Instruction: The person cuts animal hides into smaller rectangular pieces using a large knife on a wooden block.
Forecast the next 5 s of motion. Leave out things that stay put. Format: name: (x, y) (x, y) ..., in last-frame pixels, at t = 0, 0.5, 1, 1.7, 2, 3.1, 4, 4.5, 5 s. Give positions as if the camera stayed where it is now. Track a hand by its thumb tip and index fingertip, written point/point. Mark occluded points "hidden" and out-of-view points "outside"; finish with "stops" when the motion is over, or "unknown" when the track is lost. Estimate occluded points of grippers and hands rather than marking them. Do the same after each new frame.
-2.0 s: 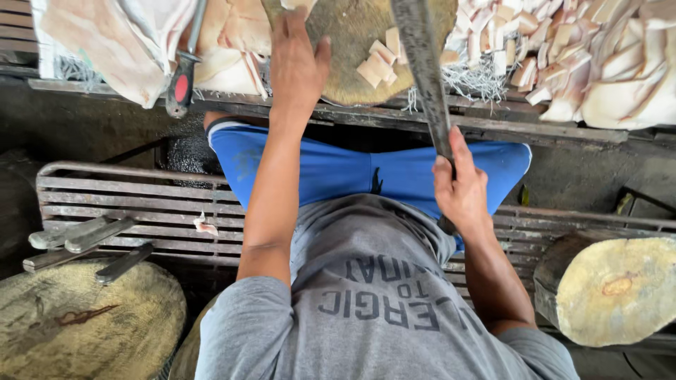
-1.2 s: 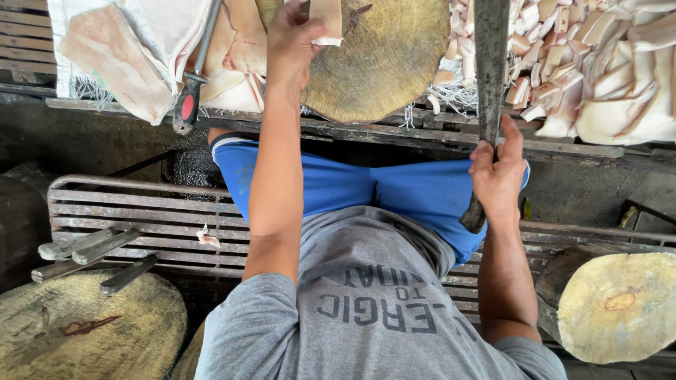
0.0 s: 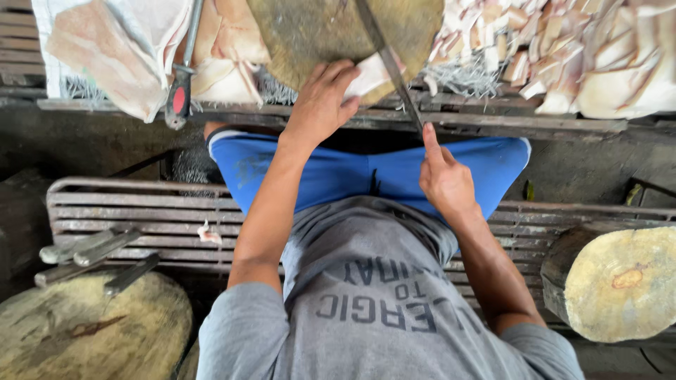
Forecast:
large knife: (399, 84) (406, 99) (393, 84) (389, 83) (460, 85) (489, 73) (576, 93) (502, 77) (469, 83)
short hide strip: (370, 74) (366, 81) (362, 80) (351, 83) (355, 82) hidden hidden hidden hidden
short hide strip: hidden hidden hidden hidden hidden outside (377, 76) (364, 81) (362, 80)
left hand: (357, 102)/(356, 72) (347, 107)/(343, 81) (351, 104)/(345, 85) (351, 101)/(342, 85) (352, 105)/(336, 88) (321, 10)/outside (359, 98)/(366, 70) (353, 109)/(348, 75) (349, 105)/(343, 81)
right hand: (429, 157)/(430, 124) (434, 158)/(440, 127) (428, 160)/(433, 130) (431, 168)/(432, 134) (437, 166)/(455, 139) (489, 124)/(508, 89) (507, 162)/(559, 151) (483, 160)/(512, 129) (466, 158)/(489, 126)

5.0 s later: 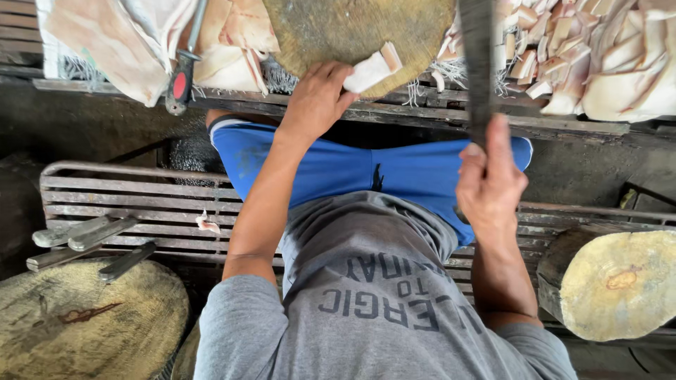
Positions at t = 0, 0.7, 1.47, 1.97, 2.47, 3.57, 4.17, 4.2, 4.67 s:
large knife: (478, 79) (458, 74) (396, 78) (441, 49) (474, 67) (489, 72) (481, 72) (465, 66) (415, 78)
left hand: (354, 98)/(350, 74) (358, 96)/(351, 73) (347, 87)/(336, 68) unknown
right hand: (472, 155)/(498, 123) (443, 152)/(459, 122) (428, 162)/(434, 126) (459, 124)/(470, 93) (470, 127)/(489, 96) (468, 149)/(497, 118) (446, 151)/(468, 123) (441, 150)/(461, 123) (434, 159)/(443, 126)

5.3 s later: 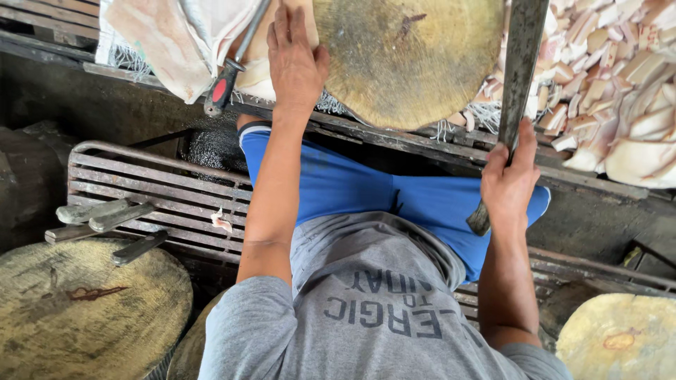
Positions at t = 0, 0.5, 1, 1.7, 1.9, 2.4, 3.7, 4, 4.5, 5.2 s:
large knife: (518, 95) (331, 36) (339, 16) (481, 105) (465, 108) (446, 86) (405, 86) (458, 78) (412, 87) (433, 87)
long wide hide piece: hidden outside outside (397, 64) (394, 74) (411, 74) (390, 74) (395, 69) (398, 85) (377, 107)
left hand: (323, 43)/(297, 7) outside outside (379, 89)/(386, 67) (379, 93)/(382, 70) (368, 83)/(363, 62) (388, 83)/(367, 73) (381, 80)/(359, 71) (383, 67)/(372, 30) (350, 108)/(347, 103)
right hand: (502, 148)/(524, 122) (358, 100)/(362, 61) (359, 88)/(364, 48) (473, 170)/(493, 139) (466, 173)/(483, 143) (470, 166)/(490, 132) (429, 159)/(434, 126) (467, 159)/(490, 127) (439, 163)/(446, 127) (446, 160)/(458, 130)

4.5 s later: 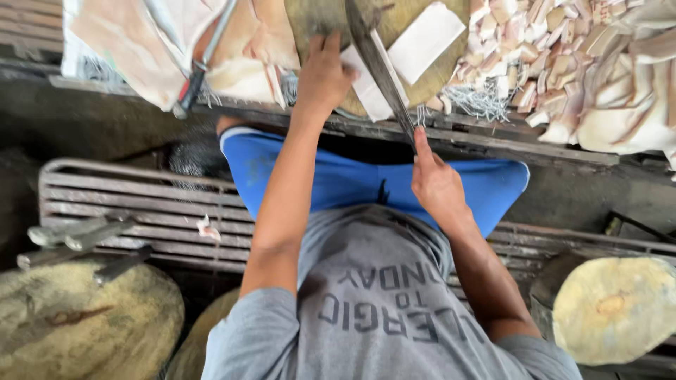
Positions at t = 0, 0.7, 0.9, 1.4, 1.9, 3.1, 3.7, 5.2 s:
large knife: (386, 79) (408, 77) (395, 83) (468, 84) (440, 87) (482, 87) (376, 98) (464, 95)
long wide hide piece: (372, 77) (352, 102) (357, 103) (364, 94) (363, 94) (368, 83) (360, 85) (360, 85)
narrow hide strip: hidden hidden hidden hidden (424, 119) (424, 119) (424, 119) (439, 121)
left hand: (355, 59)/(339, 20) (323, 105)/(320, 99) (331, 111)/(325, 107) (345, 119)/(334, 98) (349, 114)/(338, 95) (365, 101)/(353, 70) (359, 113)/(343, 97) (419, 125)/(423, 113)
right hand: (420, 156)/(424, 118) (427, 153)/(437, 120) (420, 158)/(427, 126) (459, 157)/(481, 128) (449, 162)/(466, 131) (448, 168)/(471, 141) (417, 172)/(420, 141) (464, 155)/(481, 121)

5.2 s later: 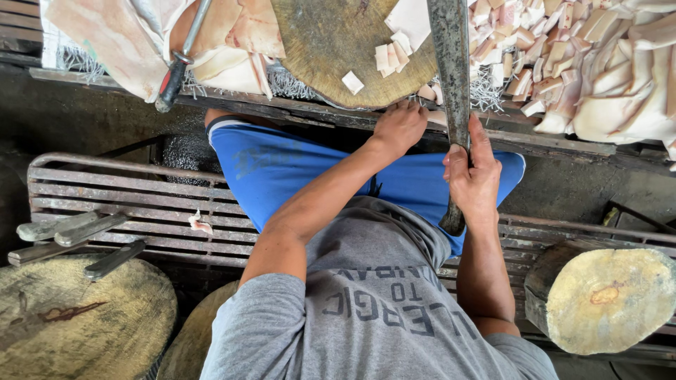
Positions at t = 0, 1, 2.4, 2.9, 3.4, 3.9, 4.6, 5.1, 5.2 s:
large knife: (455, 90) (428, 62) (438, 71) (415, 68) (420, 83) (484, 82) (403, 77) (408, 64) (395, 70)
rectangular hide piece: (410, 19) (410, 19) (410, 19) (410, 19) (410, 19) (436, 1) (357, 19) (373, 54) (367, 55)
narrow hide strip: (433, 117) (375, 77) (361, 75) (357, 78) (360, 80) hidden hidden hidden hidden
left hand: (413, 122)/(417, 110) (360, 85)/(362, 66) (352, 95)/(349, 66) (357, 96)/(345, 69) (354, 62)/(343, 44) outside (343, 26)/(342, 21) (379, 75)/(370, 77) (374, 79)/(360, 83)
right hand: (458, 150)/(473, 115) (446, 129)/(454, 96) (448, 159)/(466, 125) (436, 163)/(448, 131) (437, 158)/(451, 123) (467, 153)/(491, 121) (430, 153)/(436, 121) (426, 148)/(436, 113) (418, 148)/(425, 113)

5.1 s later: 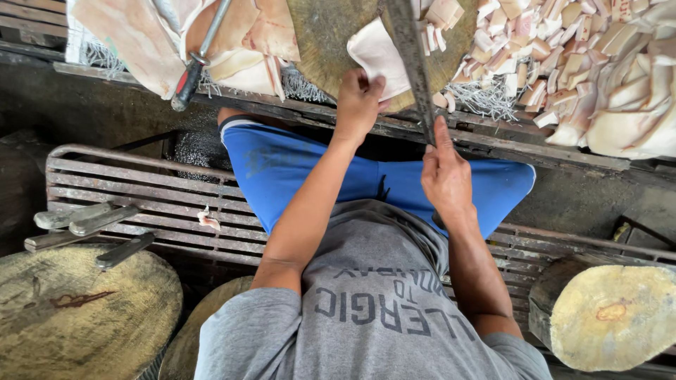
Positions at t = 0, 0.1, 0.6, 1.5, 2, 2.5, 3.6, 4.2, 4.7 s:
large knife: (414, 69) (401, 74) (529, 73) (415, 79) (483, 79) (449, 80) (458, 85) (480, 96) (463, 95)
rectangular hide piece: (378, 58) (372, 59) (373, 64) (359, 84) (353, 86) (352, 83) (358, 84) stops
narrow hide strip: hidden hidden hidden hidden (389, 47) (389, 47) (389, 47) (393, 32) hidden
left hand: (384, 79)/(375, 81) (379, 83)/(366, 86) (337, 73)/(321, 77) (337, 78)/(333, 68) (337, 109)/(329, 88) (341, 102)/(335, 82) (353, 99)/(343, 85) (380, 20)/(383, 2) unknown
right hand: (430, 153)/(441, 118) (423, 153)/(430, 118) (474, 161)/(506, 132) (430, 149)/(439, 114) (453, 158)/(483, 133) (447, 157)/(466, 125) (440, 164)/(461, 135) (468, 152)/(494, 114) (459, 170)/(477, 136)

